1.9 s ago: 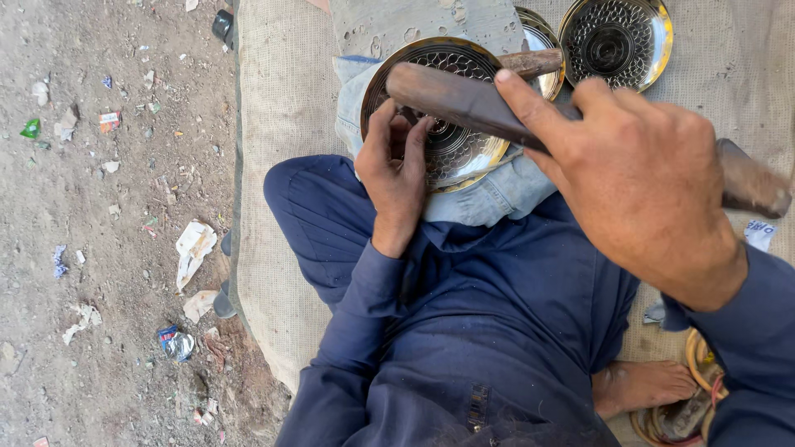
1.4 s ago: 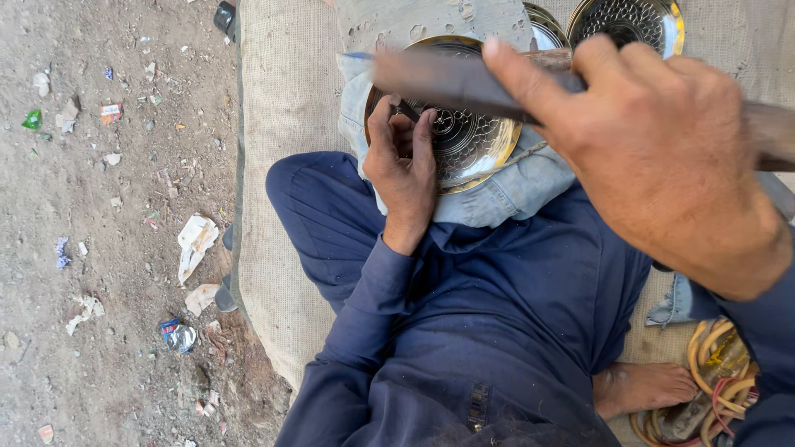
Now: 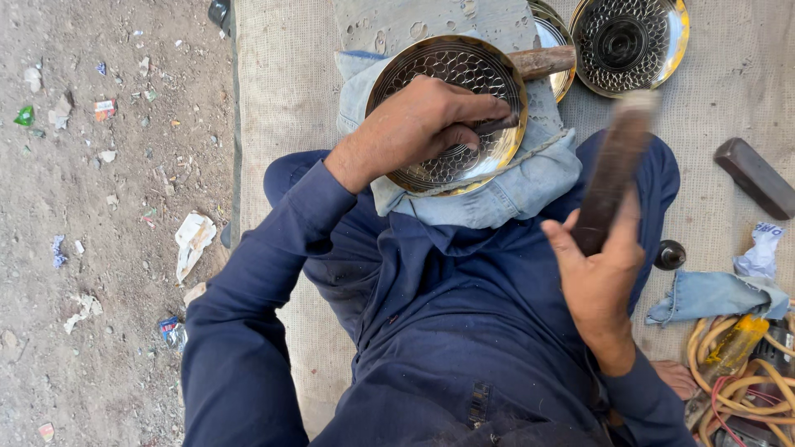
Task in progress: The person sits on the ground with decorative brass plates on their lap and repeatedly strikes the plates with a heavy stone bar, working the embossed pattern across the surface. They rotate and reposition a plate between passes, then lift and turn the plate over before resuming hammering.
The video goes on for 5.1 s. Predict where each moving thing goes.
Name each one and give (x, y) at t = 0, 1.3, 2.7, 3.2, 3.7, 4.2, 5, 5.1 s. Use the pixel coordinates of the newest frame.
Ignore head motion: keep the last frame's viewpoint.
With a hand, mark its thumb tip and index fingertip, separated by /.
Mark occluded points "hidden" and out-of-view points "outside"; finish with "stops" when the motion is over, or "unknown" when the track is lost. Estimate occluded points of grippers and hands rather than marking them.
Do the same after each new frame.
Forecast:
dark striking bar: (606, 192) (585, 208) (595, 118) (588, 104) (592, 128) (574, 116) (569, 216) (543, 234)
small metal punch: (494, 125) (493, 129) (407, 112) (406, 115) (405, 121) (412, 112) (490, 143) (490, 152)
left hand: (479, 145)/(513, 105) (474, 145)/(513, 115) (431, 114)/(410, 101) (426, 125)/(397, 102) (425, 122)/(397, 101) (441, 122)/(419, 86) (473, 156)/(508, 129) (472, 161)/(513, 139)
right hand: (545, 225)/(608, 171) (525, 228)/(586, 181) (535, 133)/(491, 54) (544, 116)/(498, 47) (545, 126)/(479, 64) (543, 149)/(525, 64) (525, 243)/(577, 197) (518, 249)/(566, 212)

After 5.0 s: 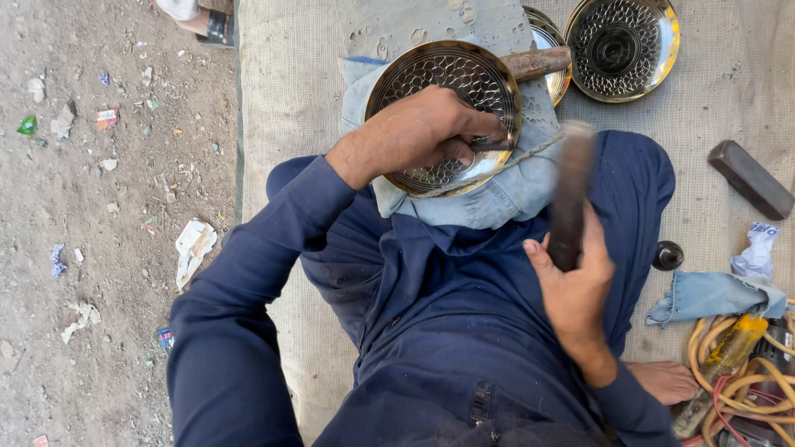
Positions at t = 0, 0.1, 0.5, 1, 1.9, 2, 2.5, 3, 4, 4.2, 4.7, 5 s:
dark striking bar: (568, 217) (543, 235) (556, 230) (582, 219) (567, 122) (545, 100) (506, 122) (554, 158) (554, 203) (540, 167) (564, 99) (568, 116)
small metal punch: (489, 145) (490, 155) (488, 136) (487, 143) (409, 110) (410, 104) (436, 109) (464, 116) (479, 132) (467, 115) (423, 96) (400, 114)
left hand: (473, 159)/(507, 132) (472, 164)/(512, 142) (473, 151)/(502, 123) (471, 155)/(507, 131) (431, 122)/(413, 88) (424, 121)/(404, 91) (409, 135)/(385, 119) (459, 135)/(478, 98) (462, 144)/(499, 115) (455, 133)/(479, 98) (429, 118)/(426, 76) (418, 120)/(398, 95)
right hand: (525, 245)/(575, 199) (518, 250)/(565, 213) (517, 255)/(564, 215) (521, 236)/(573, 195) (534, 137)/(522, 49) (528, 135)/(497, 56) (501, 120)/(427, 67) (525, 202)/(566, 148) (511, 237)/(553, 203) (523, 210)/(565, 162) (542, 142)/(554, 59) (544, 138)/(503, 62)

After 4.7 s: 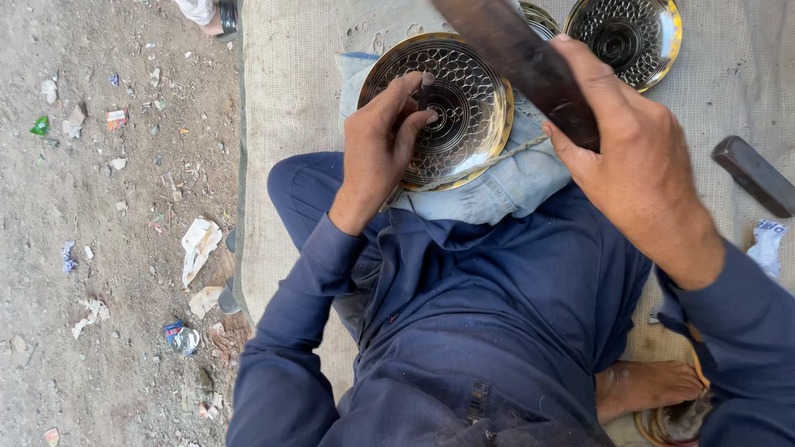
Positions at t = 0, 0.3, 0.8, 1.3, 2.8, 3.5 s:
dark striking bar: (559, 93) (563, 110) (493, 108) (572, 102) (613, 82) (629, 118)
small metal punch: (421, 92) (399, 110) (394, 116) (389, 121) (447, 94) (497, 91)
left hand: (427, 115)/(423, 73) (417, 116)/(397, 91) (402, 126)/(378, 113) (410, 119)/(379, 103) (464, 99)/(442, 73) (493, 117)/(505, 65)
right hand: (539, 137)/(549, 53) (539, 133)/(497, 56) (515, 107)/(437, 67) (543, 85)/(470, 47) (580, 103)/outside (597, 172)/(648, 86)

